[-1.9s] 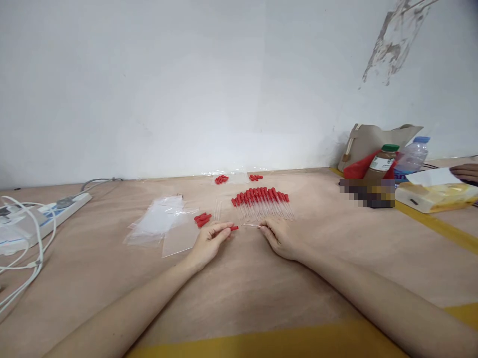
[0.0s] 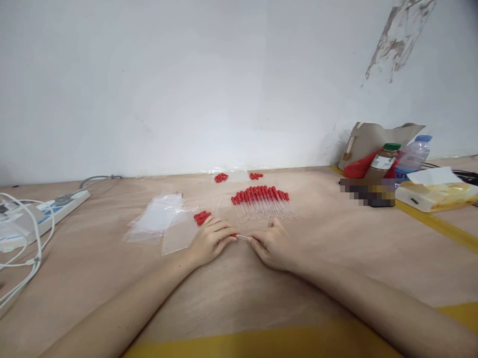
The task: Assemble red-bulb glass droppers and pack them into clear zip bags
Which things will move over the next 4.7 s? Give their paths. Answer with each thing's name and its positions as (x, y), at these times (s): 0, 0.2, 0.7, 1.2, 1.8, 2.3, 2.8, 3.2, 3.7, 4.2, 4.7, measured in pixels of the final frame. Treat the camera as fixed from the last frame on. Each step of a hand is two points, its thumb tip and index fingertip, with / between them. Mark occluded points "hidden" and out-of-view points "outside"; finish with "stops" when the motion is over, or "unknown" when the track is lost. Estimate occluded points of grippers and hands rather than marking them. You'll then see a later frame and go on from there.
red rubber bulb: (233, 236) (233, 229) (234, 201) stops
clear glass dropper tube: (244, 237) (246, 237) (238, 213) (232, 212) hidden hidden hidden hidden hidden hidden hidden
red rubber bulb: hidden hidden hidden (199, 217) (198, 215) (226, 229) (232, 231) (235, 231) (236, 240) (236, 244) (235, 235)
clear glass dropper tube: hidden hidden hidden hidden hidden (261, 218) (249, 229) (248, 231) (249, 238) (249, 242) (245, 238)
left hand: (236, 239)/(240, 235) (227, 232)/(231, 222) (203, 215)/(203, 212) (207, 217)/(208, 216) (203, 215)/(203, 215) (221, 234)/(227, 229) (234, 232)/(236, 233) (237, 233)/(239, 232) (240, 241)/(243, 242) (241, 246)/(243, 246) (237, 239)/(243, 233)
right hand: (251, 240)/(253, 248) (254, 238)/(256, 247) (239, 206)/(242, 213) (230, 205)/(236, 211) (220, 207)/(223, 209) (265, 221)/(257, 217) (261, 232)/(257, 234) (259, 233)/(255, 236) (258, 237)/(255, 241) (256, 240)/(258, 247) (253, 241)/(253, 247)

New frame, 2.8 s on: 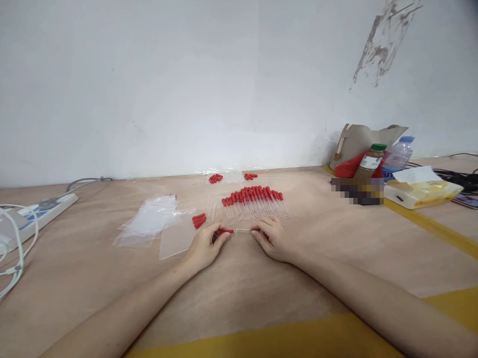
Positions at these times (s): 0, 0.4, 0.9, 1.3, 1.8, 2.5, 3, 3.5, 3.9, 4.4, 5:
red rubber bulb: (227, 232) (229, 232) (231, 241) (231, 245) (230, 236) (225, 201) stops
clear glass dropper tube: (243, 230) (243, 232) (244, 239) (244, 243) (240, 238) (229, 214) hidden hidden hidden hidden hidden
red rubber bulb: hidden hidden hidden hidden hidden hidden hidden hidden (202, 206) (232, 229) (230, 231)
clear glass dropper tube: hidden hidden hidden hidden hidden hidden hidden hidden (230, 202) (250, 227) (245, 234)
left hand: (229, 233)/(231, 234) (231, 234)/(234, 233) (235, 242)/(238, 243) (236, 247)/(238, 247) (232, 239)/(238, 234) (205, 222)/(202, 218) (204, 219)/(200, 217) (201, 215)/(197, 219) (201, 209)/(201, 212) (232, 233)/(237, 231) (234, 234)/(236, 234)
right hand: (255, 232)/(252, 234) (253, 234)/(250, 236) (252, 237)/(250, 242) (251, 240)/(253, 247) (247, 241)/(248, 247) (230, 203)/(233, 209) (220, 207)/(225, 210) (211, 214)/(215, 209) (231, 207)/(234, 207) (257, 229)/(254, 231) (251, 237)/(251, 243)

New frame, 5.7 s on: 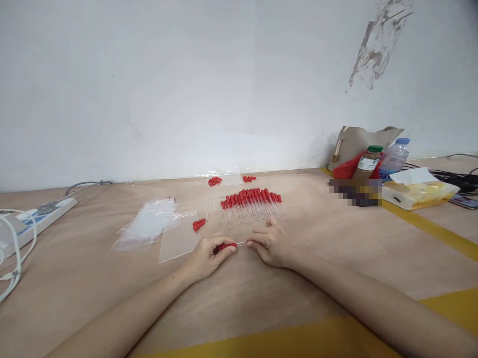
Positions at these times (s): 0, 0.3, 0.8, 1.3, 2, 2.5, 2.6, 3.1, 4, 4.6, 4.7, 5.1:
red rubber bulb: (229, 245) (229, 248) (230, 230) (242, 199) hidden hidden hidden hidden hidden hidden hidden hidden
red rubber bulb: hidden hidden hidden hidden (194, 221) (198, 217) (196, 214) (228, 234) (229, 242) (229, 251) (229, 251) (229, 241)
clear glass dropper tube: hidden hidden hidden hidden hidden hidden hidden (247, 226) (242, 241) (242, 249) (241, 249) (239, 241)
left hand: (234, 246)/(237, 249) (235, 251)/(238, 254) (224, 237)/(227, 225) (207, 229)/(203, 217) (199, 220)/(200, 221) (198, 219)/(198, 215) (196, 215)/(197, 210) (231, 239)/(231, 239) (232, 244)/(236, 245) (236, 253)/(238, 254) (236, 253)/(238, 255) (227, 243)/(236, 237)
right hand: (250, 241)/(249, 245) (247, 244)/(252, 253) (250, 236)/(250, 242) (241, 203)/(243, 209) (211, 208)/(215, 205) (215, 208)/(218, 203) (224, 209)/(224, 204) (256, 232)/(249, 230) (250, 241)/(243, 241) (249, 246)/(247, 251) (248, 246)/(246, 251) (247, 245)/(241, 245)

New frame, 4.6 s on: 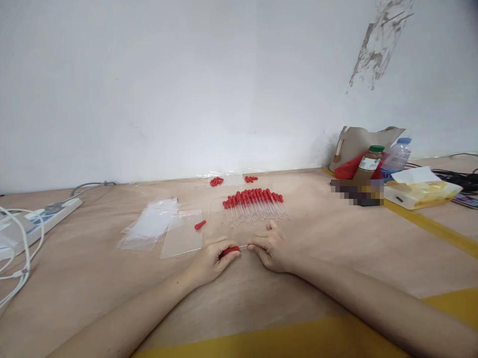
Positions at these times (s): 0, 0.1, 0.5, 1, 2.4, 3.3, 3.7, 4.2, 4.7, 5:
red rubber bulb: (232, 250) (232, 249) (232, 240) (251, 206) hidden hidden hidden hidden hidden hidden
clear glass dropper tube: (244, 248) (244, 248) (242, 240) (256, 221) hidden hidden hidden hidden hidden hidden
red rubber bulb: (199, 226) (199, 226) (199, 226) (199, 226) (198, 224) (231, 233) (231, 236) (233, 243) (231, 238) (221, 217)
clear glass dropper tube: (210, 211) (210, 211) (210, 211) (210, 211) hidden (244, 232) (243, 236) (245, 241) (243, 237) (235, 229)
left hand: (239, 251)/(240, 253) (239, 251)/(240, 253) (230, 242)/(239, 236) (233, 245)/(233, 248) (201, 224)/(199, 226) (233, 236)/(237, 234) (236, 239)/(239, 239) (239, 245)/(241, 247) (237, 241)/(239, 240) (229, 224)/(222, 216)
right hand: (252, 245)/(249, 250) (251, 245)/(249, 250) (250, 244)/(244, 244) (253, 210)/(255, 218) unknown

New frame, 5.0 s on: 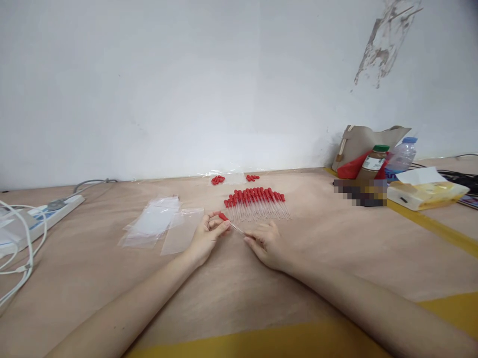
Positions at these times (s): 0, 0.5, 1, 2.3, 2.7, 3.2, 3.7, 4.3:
red rubber bulb: (223, 216) (222, 195) (228, 201) hidden hidden hidden hidden hidden
clear glass dropper tube: (236, 228) (226, 215) (230, 215) hidden hidden hidden hidden hidden
clear zip bag: (181, 232) (181, 232) hidden (243, 265) (259, 262) (257, 260) (256, 265) (257, 260)
left hand: (230, 222)/(223, 215) (227, 202)/(220, 195) (228, 200)/(225, 195) (225, 292)/(241, 285) (248, 280)/(266, 260) unknown
right hand: (248, 239)/(243, 240) (255, 237)/(252, 239) (256, 237)/(253, 239) (270, 243)/(264, 240) (283, 253)/(272, 250) (280, 255)/(270, 243) (283, 287)/(265, 260) (285, 300)/(261, 269)

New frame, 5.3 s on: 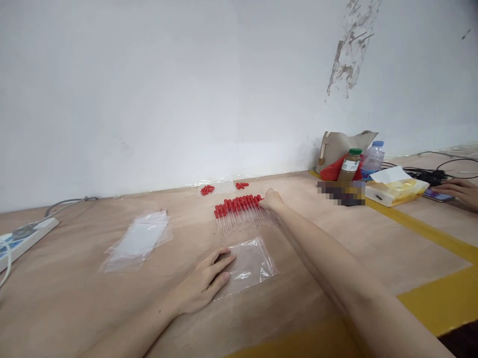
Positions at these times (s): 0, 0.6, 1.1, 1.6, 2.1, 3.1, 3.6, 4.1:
red-bulb glass dropper: (262, 202) (275, 206) (271, 229) (256, 250) (251, 259) stops
red-bulb glass dropper: hidden hidden (272, 207) (272, 207) (267, 203) (283, 209) (271, 231) (253, 252)
right hand: (260, 203)/(264, 196) (274, 210)/(276, 196) (269, 232)/(273, 227) (261, 256)/(260, 246) (265, 205)/(265, 205) (284, 195)/(283, 198) (275, 222)/(277, 224) (261, 248)/(262, 248)

